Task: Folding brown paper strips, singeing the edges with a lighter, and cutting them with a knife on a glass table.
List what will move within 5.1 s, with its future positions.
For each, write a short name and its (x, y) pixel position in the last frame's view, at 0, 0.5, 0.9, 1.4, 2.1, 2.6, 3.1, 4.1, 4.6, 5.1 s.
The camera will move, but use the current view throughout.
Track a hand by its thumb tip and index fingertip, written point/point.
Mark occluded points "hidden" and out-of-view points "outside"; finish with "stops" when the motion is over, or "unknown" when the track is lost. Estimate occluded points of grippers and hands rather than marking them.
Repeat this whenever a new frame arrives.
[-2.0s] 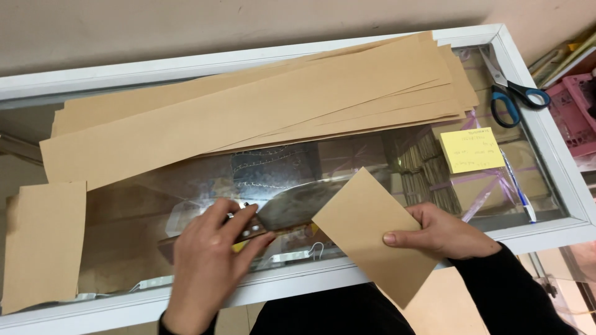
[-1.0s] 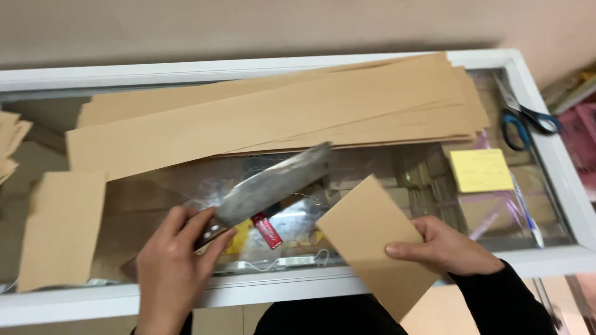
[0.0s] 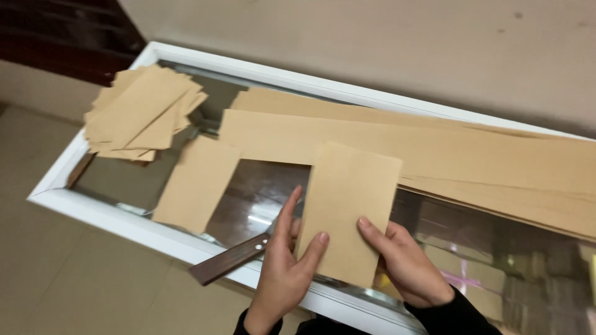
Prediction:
large knife with wooden handle: (270, 236) (270, 236) (270, 236) (293, 220) (287, 224) stops
red lighter: (364, 254) (364, 254) (364, 254) (364, 254) (354, 241) (365, 242) (359, 250) stops
short folded brown paper: (349, 214) (204, 190) (207, 186) (211, 189) stops
brown paper strip: (438, 156) (438, 156) (438, 156) (438, 156) (432, 153) (483, 169) (552, 268) (493, 253) (483, 272) (483, 269)
left hand: (324, 235)/(298, 189) (180, 200)/(137, 166) (223, 222)/(211, 201) (277, 232)/(268, 208) (414, 286)/(405, 257) (428, 281)/(429, 266) (514, 269)/(534, 291) (507, 282)/(547, 257) outside/(533, 304) (530, 334)/(538, 306)
right hand: (360, 222)/(339, 228) (391, 208)/(373, 207) (432, 174)/(443, 148) (548, 171)/outside (550, 179)/(590, 178) outside outside (588, 329)/(564, 331) (575, 323)/outside (569, 325)/outside

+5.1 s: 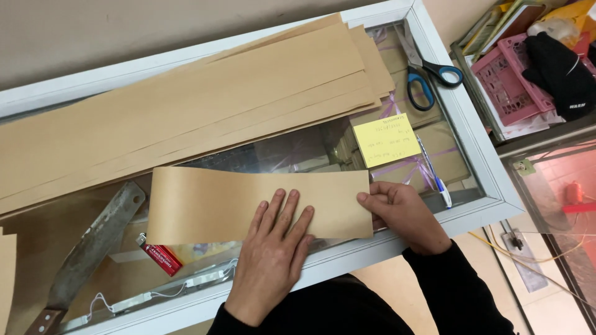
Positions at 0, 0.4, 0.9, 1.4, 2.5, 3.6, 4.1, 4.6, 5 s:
red lighter: (160, 255) (160, 255) (160, 255) (160, 255) (160, 255) (160, 255) (160, 255) (160, 255) (175, 235)
brown paper strip: (260, 205) (260, 205) (261, 205) (260, 204) (306, 204) (328, 204) (311, 210) (313, 209) (318, 206)
left hand: (312, 237)/(312, 208) (313, 237)/(314, 207) (312, 237)/(314, 207) (313, 236)/(315, 207) (326, 237)/(320, 207) (223, 244)/(220, 208) (218, 253)/(218, 216) (172, 246)/(173, 215) (168, 258)/(165, 232)
right hand: (358, 196)/(363, 206) (361, 195)/(362, 208) (361, 196)/(361, 208) (361, 194)/(367, 206) (400, 190)/(410, 203) (428, 181)/(437, 194) (370, 191)/(382, 173) (222, 229)/(223, 205) (221, 237)/(224, 207)

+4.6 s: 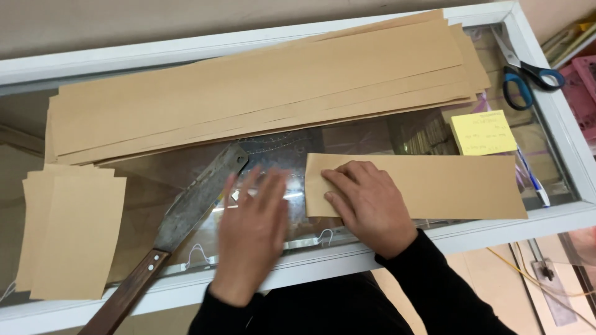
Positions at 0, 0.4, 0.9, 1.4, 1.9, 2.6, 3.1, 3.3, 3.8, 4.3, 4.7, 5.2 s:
red lighter: (239, 198) (272, 197) (279, 191) (302, 169) (298, 134) (301, 196) (297, 209) (306, 202) (279, 217) (276, 227) stops
brown paper strip: (414, 187) (416, 186) (418, 185) (418, 183) (417, 183) (418, 185) (418, 186) (417, 186) (422, 183) (415, 211) (383, 229) (377, 213)
left hand: (286, 201)/(289, 173) (273, 215)/(274, 190) (285, 200)/(274, 196) (307, 177)/(305, 166) (303, 144)/(299, 127) (305, 207)/(303, 193) (301, 218)/(298, 208) (307, 211)/(303, 204) (278, 217)/(269, 188) (284, 200)/(271, 170) (307, 202)/(306, 214) (182, 257)/(149, 237)
right hand: (326, 194)/(324, 173) (321, 203)/(322, 176) (319, 203)/(321, 175) (319, 201)/(318, 176) (319, 199)/(318, 177) (323, 201)/(319, 179) (323, 205)/(320, 177) (324, 205)/(322, 177) (364, 187)/(378, 140) (382, 185)/(400, 188) (374, 225)/(359, 225) (373, 199)/(369, 209)

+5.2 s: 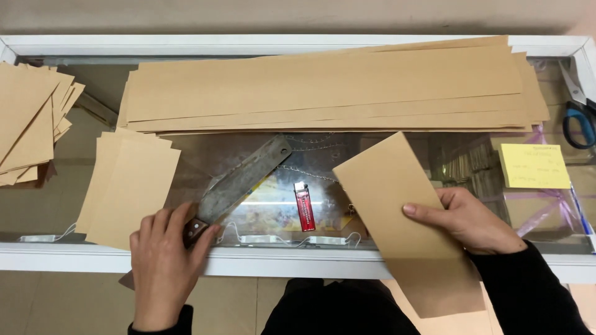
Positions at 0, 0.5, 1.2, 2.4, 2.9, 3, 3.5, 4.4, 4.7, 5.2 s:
large knife with wooden handle: (210, 209) (256, 207) (302, 190) (295, 193) (303, 196) (319, 199) (355, 196) (353, 199) (341, 198) (360, 200)
brown paper strip: (408, 225) (430, 220) (457, 220) (448, 223) (439, 218) (432, 219) (420, 224) (422, 223) (432, 225) (424, 227)
left hand: (217, 230)/(192, 207) (252, 235)/(232, 207) (294, 215)/(279, 187) (286, 215)/(273, 192) (297, 221)/(281, 195) (313, 221)/(299, 194) (349, 214)/(336, 192) (346, 216)/(332, 192) (336, 217)/(324, 191) (358, 217)/(346, 193)
right hand: (406, 210)/(400, 220) (438, 199)/(424, 210) (471, 207)/(447, 209) (462, 211)/(441, 213) (450, 214)/(438, 220) (442, 217)/(429, 217) (428, 230)/(416, 235) (432, 225)/(417, 227) (441, 231)/(427, 232) (433, 230)/(418, 234)

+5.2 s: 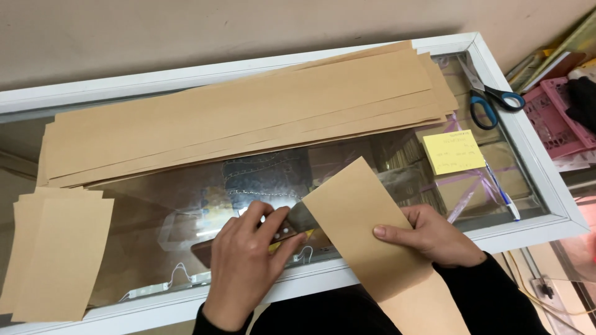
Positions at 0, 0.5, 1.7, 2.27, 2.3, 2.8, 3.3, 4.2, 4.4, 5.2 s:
large knife with wooden handle: (300, 218) (272, 224) (303, 219) (246, 203) (235, 203) (151, 221) stops
brown paper strip: (369, 230) (391, 229) (376, 242) (389, 243) (392, 240) (346, 184) (354, 165) (263, 206) (277, 199) (318, 198)
left hand: (303, 234)/(287, 213) (266, 245)/(252, 221) (303, 242)/(285, 218) (246, 227)/(225, 207) (237, 225)/(215, 205) (162, 235)/(134, 233) (263, 239)/(253, 225) (177, 231)/(182, 227) (203, 236)/(219, 252) (370, 229)/(343, 190)
right hand: (376, 231)/(367, 237) (400, 236)/(388, 240) (386, 248)/(377, 254) (400, 249)/(397, 255) (402, 247)/(400, 254) (316, 170)/(329, 172) (329, 135)/(348, 145) (373, 195)/(390, 200) (365, 183)/(372, 194) (360, 175)/(363, 194)

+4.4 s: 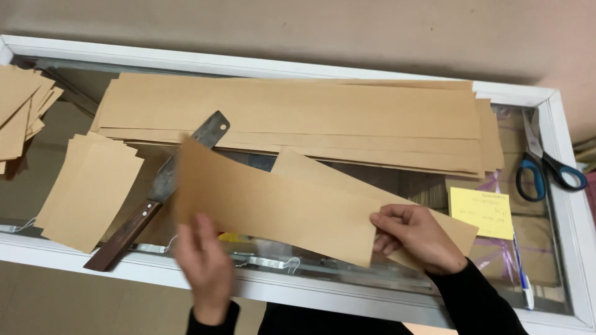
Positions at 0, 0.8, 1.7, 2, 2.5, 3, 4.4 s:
red lighter: (219, 220) (219, 220) (219, 220) (219, 220) (219, 220) (219, 220) (186, 217)
brown paper strip: (277, 207) (319, 217) (323, 219) (324, 221) (324, 222) (324, 221) (311, 221)
left hand: (199, 220)/(210, 239) (357, 265)/(343, 219) (284, 234)/(282, 198) (285, 234)/(284, 199) (286, 233)/(285, 200) (286, 234)/(284, 200) (220, 215)/(195, 195)
right hand: (370, 216)/(375, 230) (368, 208)/(365, 227) (365, 219)/(374, 230) (366, 219)/(373, 230) (366, 220)/(372, 229) (366, 219)/(373, 231) (278, 229)/(281, 206)

